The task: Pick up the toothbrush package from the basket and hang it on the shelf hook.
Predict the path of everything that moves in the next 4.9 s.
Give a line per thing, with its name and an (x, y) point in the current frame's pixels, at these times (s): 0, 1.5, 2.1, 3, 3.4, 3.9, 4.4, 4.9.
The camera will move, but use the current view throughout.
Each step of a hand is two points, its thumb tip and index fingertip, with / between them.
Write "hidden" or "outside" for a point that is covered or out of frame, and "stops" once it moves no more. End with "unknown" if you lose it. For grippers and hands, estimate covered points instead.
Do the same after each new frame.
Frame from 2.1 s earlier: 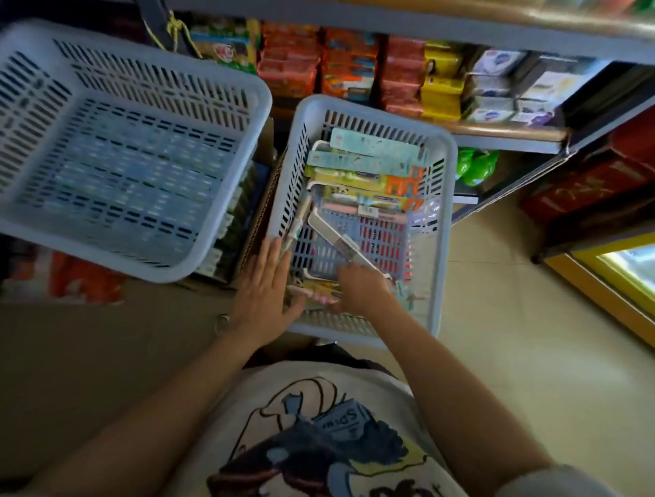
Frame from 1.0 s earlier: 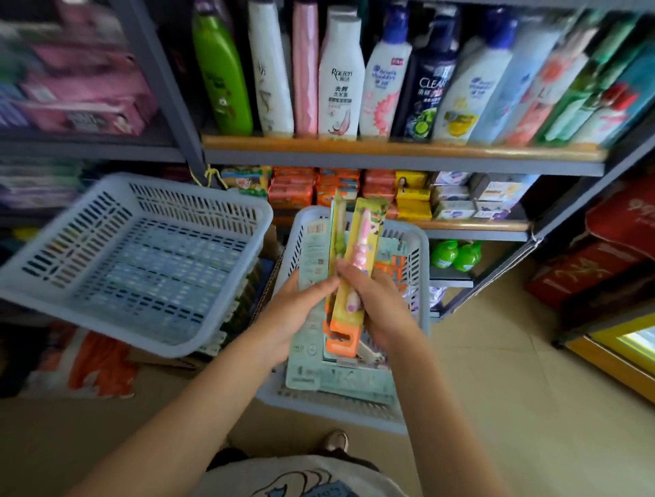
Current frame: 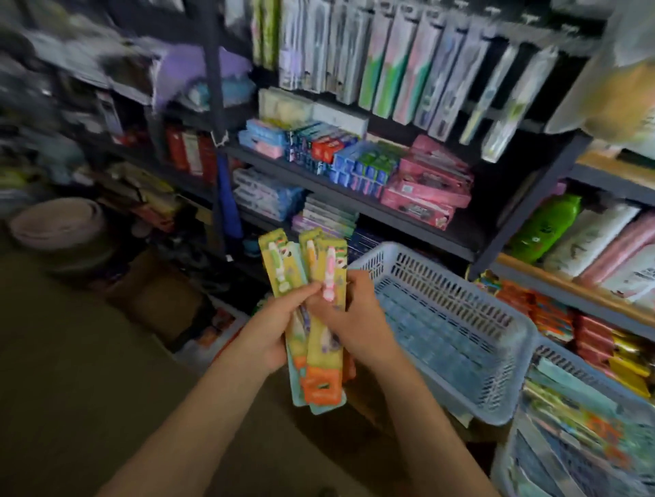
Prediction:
yellow pack with pink toothbrush: (327, 318) (189, 63) (189, 52) outside outside outside stops
yellow pack with orange toothbrush: (310, 251) (178, 78) (185, 50) (216, 9) (216, 10) (234, 33) (262, 48) (270, 55)
yellow pack with green toothbrush: (283, 287) (169, 94) (176, 67) (203, 18) (203, 22) (220, 38) (213, 60) (225, 74)
teal-backed yellow pack with green toothbrush: hidden (201, 137) (189, 112) (213, 72) (214, 74) (207, 85) (215, 105) (238, 116)
teal-backed yellow pack with pink toothbrush: hidden (187, 136) (176, 107) (202, 65) (203, 68) (199, 75) (214, 95) (228, 114)
left hand: (323, 286)/(333, 284) (191, 89)/(186, 89) (194, 63)/(194, 59) (220, 19)/(214, 8) (220, 20)/(215, 13) (236, 42)/(236, 27) (229, 55)/(225, 58) (242, 65)/(235, 67)
right hand: (308, 297)/(327, 283) (208, 90)/(218, 108) (207, 75)/(215, 83) (246, 10)/(245, 12) (254, 12)/(251, 32) outside/(237, 20) (284, 30)/(277, 44) (292, 50)/(291, 55)

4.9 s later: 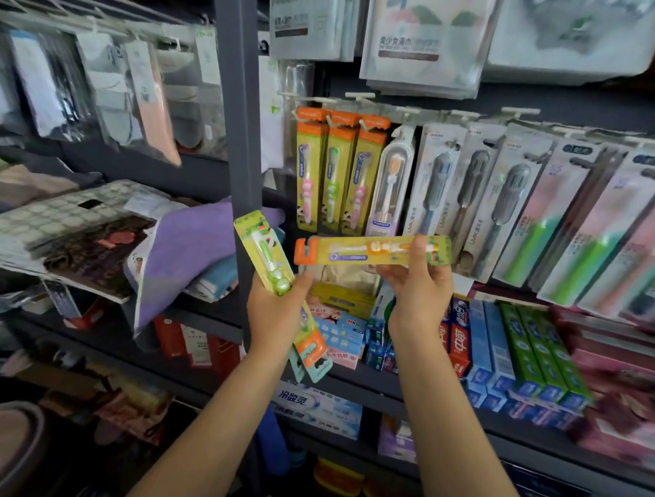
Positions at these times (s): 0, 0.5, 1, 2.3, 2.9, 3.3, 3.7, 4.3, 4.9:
yellow pack with orange toothbrush: (372, 251) (316, 237) (325, 197) (328, 177) stops
yellow pack with green toothbrush: (278, 285) (291, 251) (274, 241) (298, 311) (355, 300) (332, 261) (320, 241) (357, 190) (356, 188)
teal-backed yellow pack with green toothbrush: (318, 367) (321, 345) (287, 332) (284, 297) (278, 323) (305, 329) (299, 299) (296, 289) (296, 297)
teal-backed yellow pack with pink toothbrush: (297, 365) (298, 342) (263, 324) hidden (260, 293) (288, 311) (287, 285) (286, 243) hidden
left hand: (311, 267)/(293, 265) (326, 253)/(309, 233) (305, 236)/(291, 226) (324, 311)/(323, 290) (281, 294)/(279, 288) (319, 290)/(318, 289) (322, 269)/(319, 257) (312, 241)/(318, 247) (314, 251)/(320, 258)
right hand: (416, 237)/(410, 244) (327, 267)/(336, 267) (335, 232)/(335, 224) (320, 263)/(320, 265) (387, 255)/(384, 268) (353, 281)/(364, 278) (333, 279)/(326, 280) (363, 221)/(361, 226) (359, 223)/(353, 233)

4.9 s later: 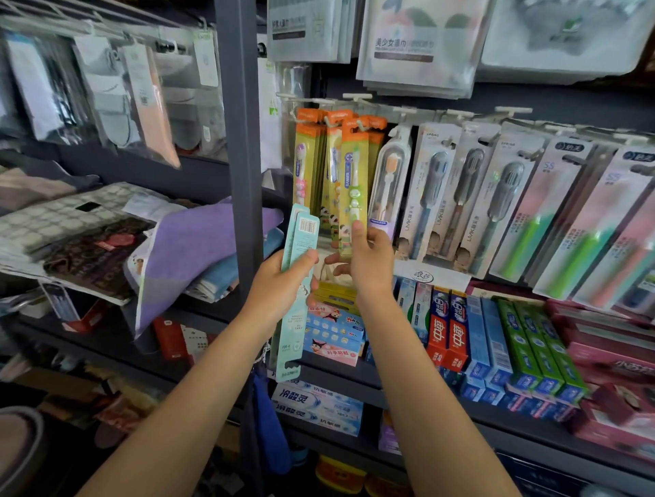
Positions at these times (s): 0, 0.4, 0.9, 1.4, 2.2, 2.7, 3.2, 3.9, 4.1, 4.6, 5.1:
yellow pack with green toothbrush: (354, 187) (373, 180) (359, 184) (361, 173) stops
teal-backed yellow pack with green toothbrush: (297, 295) (300, 297) (298, 297) (301, 305) (345, 285) (313, 292) (315, 257) (307, 174) (307, 174) (301, 168) (301, 168)
teal-backed yellow pack with pink toothbrush: hidden hidden hidden (281, 298) (287, 343) (288, 344) (269, 318) (274, 261) (284, 251) (291, 259) (313, 305)
left hand: (314, 249)/(319, 256) (316, 252)/(321, 256) (314, 250)/(320, 256) (310, 266)/(312, 258) (307, 289)/(309, 309) (315, 302)/(312, 303) (296, 280)/(296, 283) (274, 219)/(276, 219) (279, 218)/(283, 215) (291, 247)/(295, 238) (298, 311)/(319, 285)
right hand: (357, 221)/(352, 231) (371, 225)/(369, 224) (349, 234)/(338, 244) (330, 245)/(316, 269) (355, 270)/(351, 275) (319, 307)/(315, 275) (313, 279)/(308, 278) (313, 197)/(310, 196) (313, 190)/(307, 195) (329, 246)/(322, 274) (310, 286)/(304, 294)

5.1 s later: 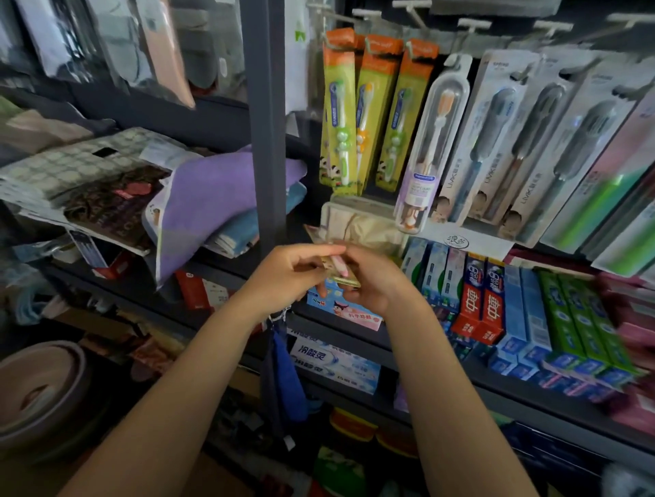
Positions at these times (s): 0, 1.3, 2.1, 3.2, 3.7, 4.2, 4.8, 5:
teal-backed yellow pack with pink toothbrush: (338, 266) (366, 129) (366, 121) hidden hidden hidden hidden hidden
left hand: (322, 273)/(347, 246) (360, 144)/(370, 133) (336, 229)/(340, 239) unknown
right hand: (335, 246)/(329, 255) (365, 153)/(367, 147) (351, 232)/(346, 246) unknown

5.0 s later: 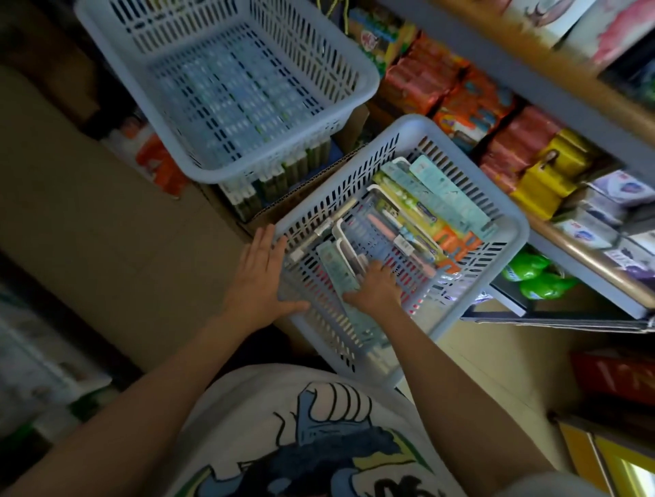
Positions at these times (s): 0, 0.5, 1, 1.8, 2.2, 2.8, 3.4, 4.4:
pair of teal-backed yellow toothbrush packs: (345, 285) (367, 308) (385, 293) (392, 186) (381, 198) (327, 203) (278, 230) (253, 231)
white case with green toothbrush: (351, 254) hidden hidden (400, 230) (397, 247) (391, 269) (350, 277) (287, 287)
white case with purple toothbrush: hidden hidden hidden hidden hidden (363, 243) (315, 265) (291, 208)
left hand: (311, 303)/(280, 233) (333, 308)/(355, 238) (337, 293)/(346, 256) (396, 254)/(398, 229) (392, 250)/(401, 246) (384, 263)/(379, 233) (327, 272)/(327, 253) (309, 262)/(286, 249)
right hand: (342, 294)/(375, 263) (347, 302)/(357, 251) (361, 298)/(359, 274) (384, 194)/(384, 191) (387, 194)/(385, 203) (383, 215)/(373, 214) (361, 222)/(336, 231) (338, 249)/(329, 245)

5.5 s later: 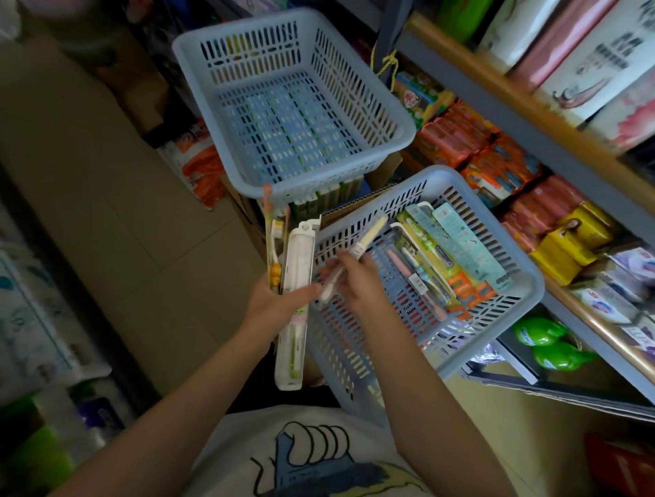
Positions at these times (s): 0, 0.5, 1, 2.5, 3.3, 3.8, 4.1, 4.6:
pair of teal-backed yellow toothbrush packs: (274, 251) (222, 84) outside outside outside outside outside outside
white case with green toothbrush: (296, 307) (270, 183) outside outside outside outside outside outside
white case with purple toothbrush: hidden (293, 66) hidden outside outside outside outside outside
slim clear pack with cream toothbrush: (353, 256) (328, 144) outside outside outside outside outside outside
left hand: (319, 283)/(300, 268) (304, 138)/(288, 130) outside outside outside outside outside outside
right hand: (335, 250)/(336, 253) (333, 120)/(313, 131) outside outside outside outside outside outside

